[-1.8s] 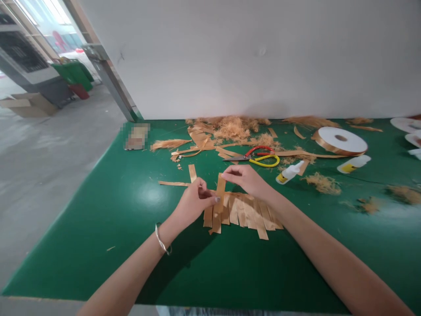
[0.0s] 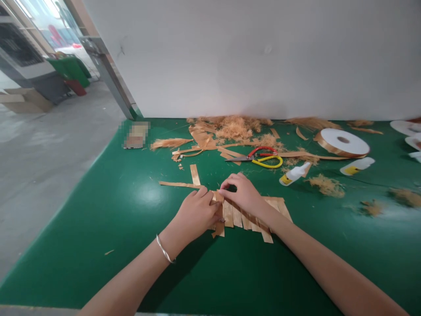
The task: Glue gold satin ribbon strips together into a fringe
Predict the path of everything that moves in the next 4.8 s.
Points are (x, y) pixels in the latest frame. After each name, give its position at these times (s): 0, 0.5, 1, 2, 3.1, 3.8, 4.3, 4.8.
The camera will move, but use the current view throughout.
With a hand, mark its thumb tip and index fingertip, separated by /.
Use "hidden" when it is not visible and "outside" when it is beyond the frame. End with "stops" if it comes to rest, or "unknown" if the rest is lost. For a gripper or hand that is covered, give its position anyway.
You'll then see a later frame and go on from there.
left hand: (220, 215)/(215, 207) (222, 216)/(214, 208) (222, 213)/(213, 210) (222, 212)/(217, 205) (222, 205)/(219, 196) (221, 205)/(219, 195) (198, 172)/(188, 178) (197, 173)/(190, 171)
right hand: (220, 190)/(224, 194) (219, 190)/(223, 195) (219, 191)/(223, 193) (231, 188)/(233, 189) (240, 195)/(237, 199) (240, 195)/(236, 199) (242, 194)/(237, 197) (248, 189)/(242, 193)

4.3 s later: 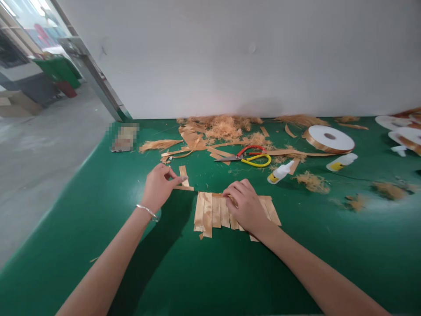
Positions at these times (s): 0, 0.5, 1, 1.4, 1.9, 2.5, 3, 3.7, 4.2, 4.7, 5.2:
short gold ribbon strip: (184, 176) (186, 176) (184, 174) (200, 176) (220, 193) (220, 215) (216, 211) stops
left hand: (185, 175)/(175, 182) (186, 175)/(180, 173) (188, 175)/(181, 172) (206, 175)/(197, 175) (222, 199)/(210, 195) (212, 212)/(207, 214) (212, 219)/(211, 213) (215, 220)/(210, 216) (216, 219)/(210, 216) (216, 219)/(214, 213) (215, 218)/(215, 210)
right hand: (229, 195)/(224, 199) (234, 190)/(229, 195) (234, 191)/(229, 195) (221, 197)/(219, 185) (229, 187)/(229, 190) (219, 198)/(224, 202) (214, 193)/(218, 200) (212, 195)/(217, 197) (212, 194)/(218, 197) (227, 196)/(223, 193) (221, 206)/(216, 197)

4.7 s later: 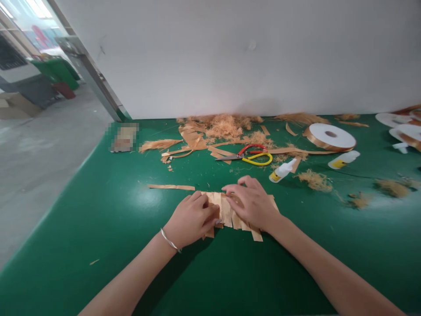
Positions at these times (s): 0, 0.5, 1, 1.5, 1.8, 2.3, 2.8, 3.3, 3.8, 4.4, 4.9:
short gold ribbon strip: (221, 158) (221, 158) (221, 158) (221, 158) (221, 158) (221, 158) (221, 158) (221, 158) (214, 154) (224, 140) (230, 201)
left hand: (218, 219)/(216, 213) (217, 217)/(217, 209) (214, 214)/(213, 202) (217, 213)/(211, 197) (217, 212)/(212, 198) (217, 212)/(211, 195) (215, 210)/(211, 195) (211, 205)/(212, 194) (205, 199)/(205, 196) (206, 200)/(205, 201) (224, 225)/(223, 221)
right hand: (229, 195)/(225, 192) (223, 206)/(218, 197) (223, 206)/(216, 196) (223, 205)/(217, 197) (223, 205)/(217, 196) (223, 205)/(217, 197) (224, 205)/(217, 196) (230, 179)/(226, 181) (212, 155)/(215, 156) (216, 144)/(218, 133) (226, 190)/(226, 185)

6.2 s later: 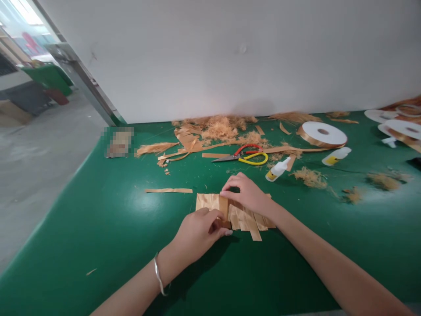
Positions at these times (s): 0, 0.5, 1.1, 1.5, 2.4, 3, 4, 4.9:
left hand: (227, 231)/(222, 225) (227, 231)/(223, 222) (228, 231)/(225, 221) (227, 229)/(223, 219) (223, 224)/(219, 212) (223, 224)/(219, 214) stops
right hand: (221, 192)/(223, 196) (222, 193)/(222, 198) (223, 192)/(224, 196) (221, 193)/(224, 197) (222, 194)/(225, 198) (226, 189)/(227, 191) (232, 202)/(222, 197) (234, 200)/(224, 195)

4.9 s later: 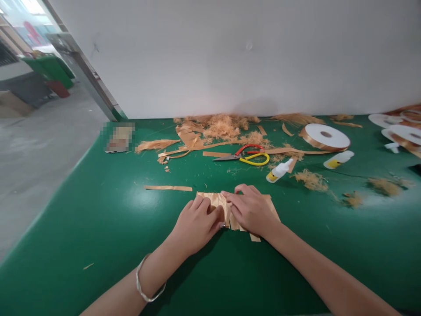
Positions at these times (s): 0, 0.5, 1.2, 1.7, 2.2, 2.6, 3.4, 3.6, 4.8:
white glue bottle with yellow label: (278, 172) (278, 172) (278, 172) (279, 171) (283, 171) (272, 180) (237, 182) (237, 183) (243, 181)
left hand: (221, 221)/(219, 214) (226, 215)/(225, 196) (225, 212)/(222, 194) stops
right hand: (234, 200)/(224, 194) (248, 187)/(239, 186) (280, 180)/(296, 170) (266, 173)/(272, 170) (272, 173)/(273, 170) (263, 181)/(268, 175) (225, 185)/(236, 188) (227, 187)/(237, 189) (232, 184)/(243, 186)

